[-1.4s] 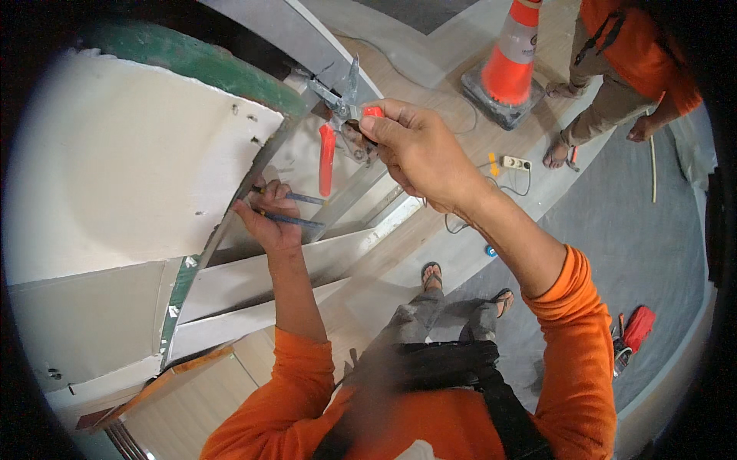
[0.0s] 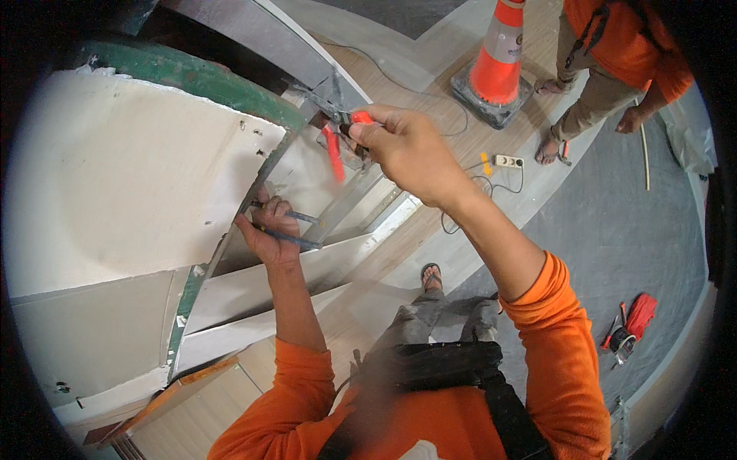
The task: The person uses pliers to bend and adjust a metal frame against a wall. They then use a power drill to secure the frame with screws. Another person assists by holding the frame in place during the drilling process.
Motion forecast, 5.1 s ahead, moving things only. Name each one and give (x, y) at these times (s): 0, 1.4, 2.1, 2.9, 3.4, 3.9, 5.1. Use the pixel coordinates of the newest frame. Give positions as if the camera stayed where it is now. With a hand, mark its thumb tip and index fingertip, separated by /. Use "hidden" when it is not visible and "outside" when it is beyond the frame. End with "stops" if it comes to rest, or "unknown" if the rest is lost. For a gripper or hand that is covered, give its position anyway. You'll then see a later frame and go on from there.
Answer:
red-handled tin snips: (340, 122) hidden hidden hidden hidden (539, 332) (531, 253)
dark long-handled pliers: (283, 224) hidden hidden (407, 358) (425, 311) (430, 329) (477, 280)
left hand: (230, 217)/(250, 188) (385, 348)/(382, 356) (435, 337)/(426, 335) (416, 371)/(411, 377) (424, 333)/(418, 333) (434, 338)/(421, 345) (410, 219)/(402, 212)
right hand: (357, 133)/(350, 135) (538, 333)/(538, 341) (560, 311)/(558, 316) (563, 325)/(562, 327) (568, 378)/(567, 379) (539, 338)/(540, 335) (488, 263)/(493, 248)

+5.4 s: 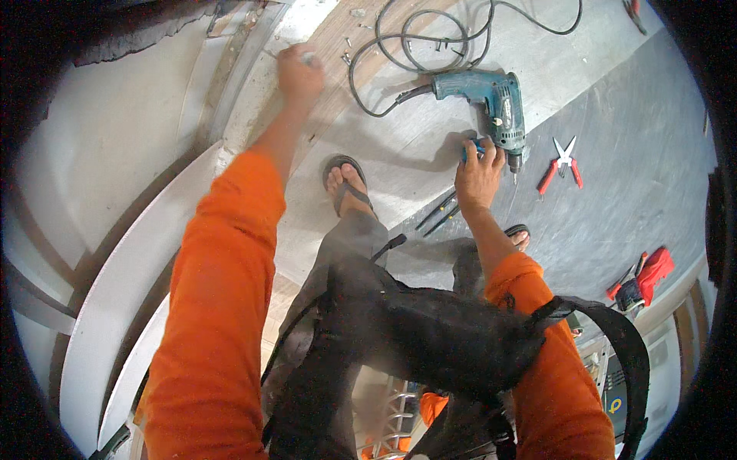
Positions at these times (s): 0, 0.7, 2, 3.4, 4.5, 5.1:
blue tape measure: (473, 151) outside hidden hidden hidden hidden
left hand: (324, 61)/(312, 46) (428, 400)/(428, 380) (113, 443)/(105, 439) (92, 391)/(90, 389) (105, 386)/(104, 385) (172, 392)/(180, 387)
right hand: (467, 163)/(471, 139) outside unknown

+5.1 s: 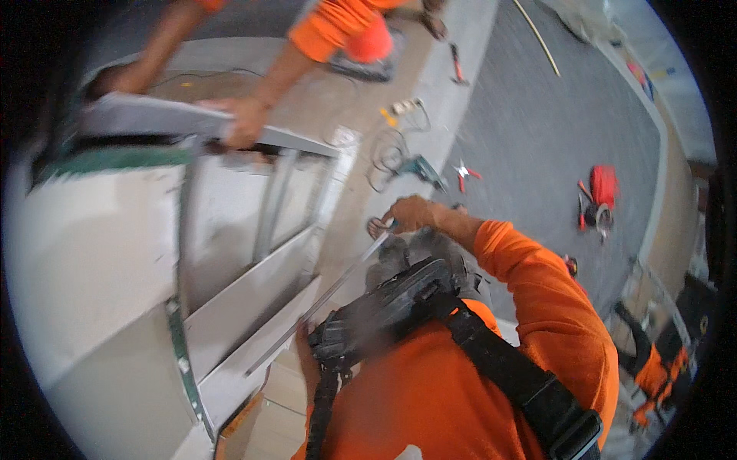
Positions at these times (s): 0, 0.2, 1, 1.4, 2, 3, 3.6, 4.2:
blue tape measure: (391, 223) (429, 243) (465, 176) (465, 176) (465, 176) (465, 176) (465, 176) hidden
teal corded power drill: (421, 169) (421, 169) (421, 169) (420, 170) (423, 202) (435, 196) (439, 179) (472, 226)
left hand: (299, 330)/(305, 326) (402, 266)/(408, 267) (393, 225)/(394, 228) (381, 186)/(383, 186) (421, 185)/(426, 189) (396, 167)/(392, 169) (391, 169)/(387, 172) (328, 210)/(333, 201)
right hand: (397, 236)/(384, 224) (425, 266)/(417, 251) (421, 176)/(422, 181) (420, 165)/(415, 168) (426, 238)/(432, 220) (437, 219)/(437, 214) (450, 205)/(445, 200) (494, 224)/(468, 199)

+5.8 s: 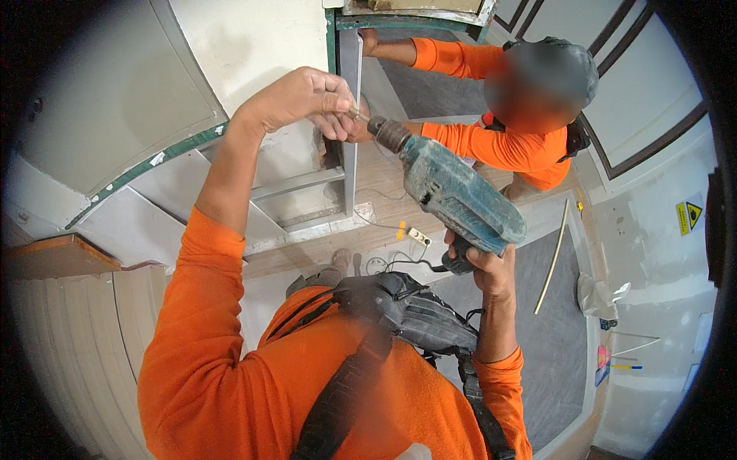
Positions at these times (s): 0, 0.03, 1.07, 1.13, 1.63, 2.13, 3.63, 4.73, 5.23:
teal corded power drill: (458, 195) (459, 193) (426, 87) (426, 83) (425, 77) (427, 73) (442, 78) (442, 73) (406, 68)
left hand: (358, 99)/(351, 109) (358, 94)/(353, 104) (366, 23)/(387, 34) (365, 22)/(385, 28) (369, 22)/(383, 23) (354, 28)/(373, 18) (395, 17)/(392, 14) (405, 28)/(406, 25) (406, 47)/(396, 31)
right hand: (470, 250)/(462, 210) (470, 247)/(461, 209) (423, 133)/(429, 123) (423, 131)/(429, 119) (423, 127)/(430, 108) (426, 121)/(429, 111) (432, 129)/(431, 118) (431, 125)/(432, 115) (407, 107)/(430, 61)

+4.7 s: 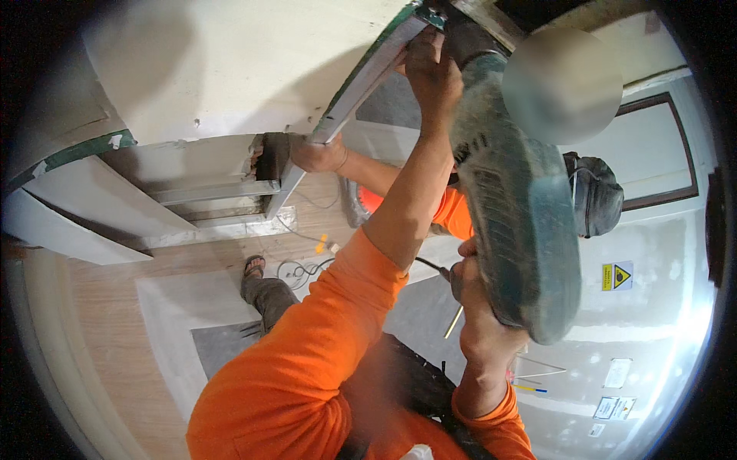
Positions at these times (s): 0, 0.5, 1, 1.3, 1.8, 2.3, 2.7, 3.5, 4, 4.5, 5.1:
teal corded power drill: (516, 195) (491, 183) (517, 182) (423, 326) (319, 391) (338, 368) (355, 347) (477, 323) (499, 317) (516, 242) (512, 207)
small dark screw: hidden hidden hidden hidden hidden hidden hidden (434, 202) (448, 135) (448, 35) hidden
left hand: (445, 51)/(448, 48) (447, 87)/(445, 59) (424, 46)/(426, 35) (342, 190)/(345, 202) (287, 278)/(282, 277) (292, 250)/(285, 250) (299, 277)/(298, 275) (432, 197)/(435, 187) (443, 128)/(450, 122) (435, 30)/(464, 44) (418, 21)/(443, 31)
right hand: (469, 262)/(476, 250) (460, 244)/(525, 188) (494, 245)/(532, 196) (418, 358)/(428, 338) (316, 403)/(327, 398) (316, 396)/(323, 394) (354, 367)/(360, 357) (460, 372)/(459, 334) (478, 376)/(475, 327) (476, 302)/(492, 273) (481, 262)/(493, 238)

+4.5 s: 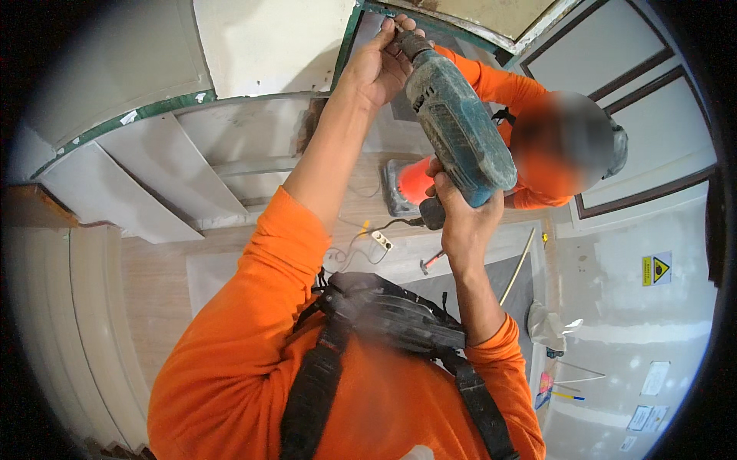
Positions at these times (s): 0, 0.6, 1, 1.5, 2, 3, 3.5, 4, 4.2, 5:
teal corded power drill: (458, 127) (453, 107) (456, 104) (455, 106) (456, 106) (475, 151) (398, 330) (364, 388) (344, 358) (323, 345)
left hand: (384, 20)/(405, 23) (383, 18)/(401, 21) (360, 34)/(389, 35) (346, 41)/(385, 40) (346, 38)/(384, 39) (372, 78)/(395, 88) (229, 340)/(224, 341) (231, 251)/(228, 251) (295, 200)/(298, 194) (344, 161)/(345, 156)
right hand: (438, 175)/(451, 157) (438, 147)/(448, 133) (440, 147)/(449, 135) (446, 148)/(450, 138) (446, 147)/(449, 142) (462, 197)/(479, 172) (397, 350)/(406, 345) (354, 386)/(367, 384) (333, 363)/(347, 362) (314, 357)/(332, 352)

